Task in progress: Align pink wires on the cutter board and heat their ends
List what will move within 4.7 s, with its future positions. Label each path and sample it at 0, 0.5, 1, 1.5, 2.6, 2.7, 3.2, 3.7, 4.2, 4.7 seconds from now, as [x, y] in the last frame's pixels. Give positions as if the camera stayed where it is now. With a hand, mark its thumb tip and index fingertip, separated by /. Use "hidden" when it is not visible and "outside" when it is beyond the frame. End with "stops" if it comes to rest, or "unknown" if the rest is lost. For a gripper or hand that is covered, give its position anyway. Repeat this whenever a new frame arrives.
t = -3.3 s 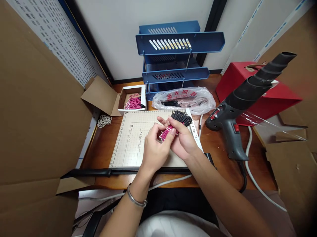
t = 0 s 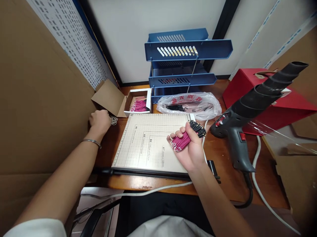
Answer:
large bundle of pink wires with black tips: [187, 137] [174, 135] [174, 128] [178, 129] [178, 128] [177, 128] [176, 127] [177, 127] [178, 129] [174, 122]
left hand: [111, 117]/[108, 117] [175, 147]/[174, 142] [173, 135]/[174, 134] [176, 136]/[176, 135] [174, 136]/[172, 136] [173, 135]/[171, 136] [174, 134]/[173, 133] [177, 133]/[176, 132] [175, 134]/[174, 135] [172, 128]/[172, 128]
right hand: [187, 121]/[184, 132] [166, 124]/[164, 127] [168, 120]/[167, 121] [202, 145]/[204, 140] [174, 135]/[173, 139] [173, 135]/[173, 139] [178, 129]/[180, 134] [192, 126]/[191, 132] [193, 141]/[195, 142] [179, 142]/[188, 127]

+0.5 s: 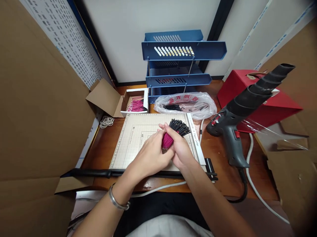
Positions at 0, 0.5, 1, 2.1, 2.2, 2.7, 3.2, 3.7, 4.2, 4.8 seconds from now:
large bundle of pink wires with black tips: [172, 135] [173, 127] [176, 129] [176, 127] [175, 127] [174, 126] [175, 126] [176, 128] [172, 122] [170, 121]
left hand: [174, 147]/[173, 141] [172, 134]/[173, 134] [175, 135]/[174, 135] [172, 135]/[170, 136] [171, 135]/[170, 136] [173, 133]/[171, 133] [175, 133]/[174, 131] [174, 133]/[172, 134] [170, 128]/[170, 128] [168, 127]/[168, 124]
right hand: [165, 123]/[163, 127] [167, 120]/[165, 120] [200, 144]/[202, 139] [172, 135]/[171, 138] [172, 135]/[171, 138] [177, 129]/[178, 134] [190, 125]/[189, 131] [191, 140]/[193, 141] [177, 141]/[186, 126] [183, 135]/[182, 137]

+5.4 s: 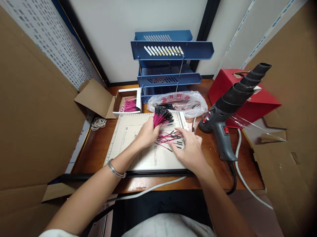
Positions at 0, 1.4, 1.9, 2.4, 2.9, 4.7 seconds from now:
large bundle of pink wires with black tips: [160, 118] hidden [187, 107] [187, 107] [186, 107] [179, 103]
right hand: [170, 142]/[174, 129] [195, 125]/[197, 117] [194, 127]/[193, 122] [191, 127]/[190, 125] [190, 128]/[188, 127] [166, 107]/[168, 105]

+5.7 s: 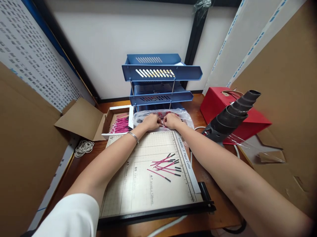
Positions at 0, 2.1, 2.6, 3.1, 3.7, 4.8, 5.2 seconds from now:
small bunch of pink wires with black tips: [164, 167] [166, 165] [168, 168] [168, 167] [167, 165] [173, 164] [176, 164]
left hand: [162, 125]/[160, 122] [167, 174]/[160, 158] [172, 181]/[168, 163] [183, 193]/[177, 169] [195, 195]/[178, 171] [185, 177]/[174, 159] [191, 176]/[179, 156]

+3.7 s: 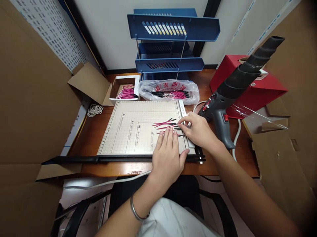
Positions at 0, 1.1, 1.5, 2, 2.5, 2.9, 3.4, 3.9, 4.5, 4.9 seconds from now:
small bunch of pink wires with black tips: [166, 127] [171, 127] [173, 128] [172, 129] stops
left hand: [187, 149]/[176, 132] [181, 135]/[173, 123] [186, 134]/[178, 121] [178, 141]/[172, 125] [180, 141]/[175, 125] [187, 141]/[179, 124] [179, 150]/[176, 135] [188, 150]/[183, 134] [181, 144]/[176, 128] [179, 146]/[174, 130]
right hand: [180, 124]/[177, 124] [180, 120]/[178, 121] [184, 119]/[181, 120] [187, 122]/[184, 120] [185, 125]/[182, 122] [185, 126]/[182, 126] [186, 138]/[182, 137] [186, 132]/[183, 133] [181, 129]/[179, 131] [180, 128]/[178, 131]

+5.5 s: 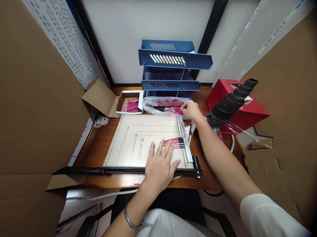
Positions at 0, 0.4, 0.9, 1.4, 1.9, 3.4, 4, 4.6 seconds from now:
left hand: [179, 160]/[174, 144] [180, 159]/[174, 143] [176, 149]/[173, 134] [180, 150]/[177, 136] [181, 152]/[180, 138] [182, 159]/[179, 143] [180, 158]/[179, 143] [181, 157]/[176, 141]
right hand: [183, 110]/[180, 111] [185, 123]/[180, 122] [182, 138]/[180, 136] [182, 140]/[180, 141] [185, 139]/[181, 134] [183, 141]/[186, 132] [184, 145]/[183, 135] [184, 144]/[182, 134]

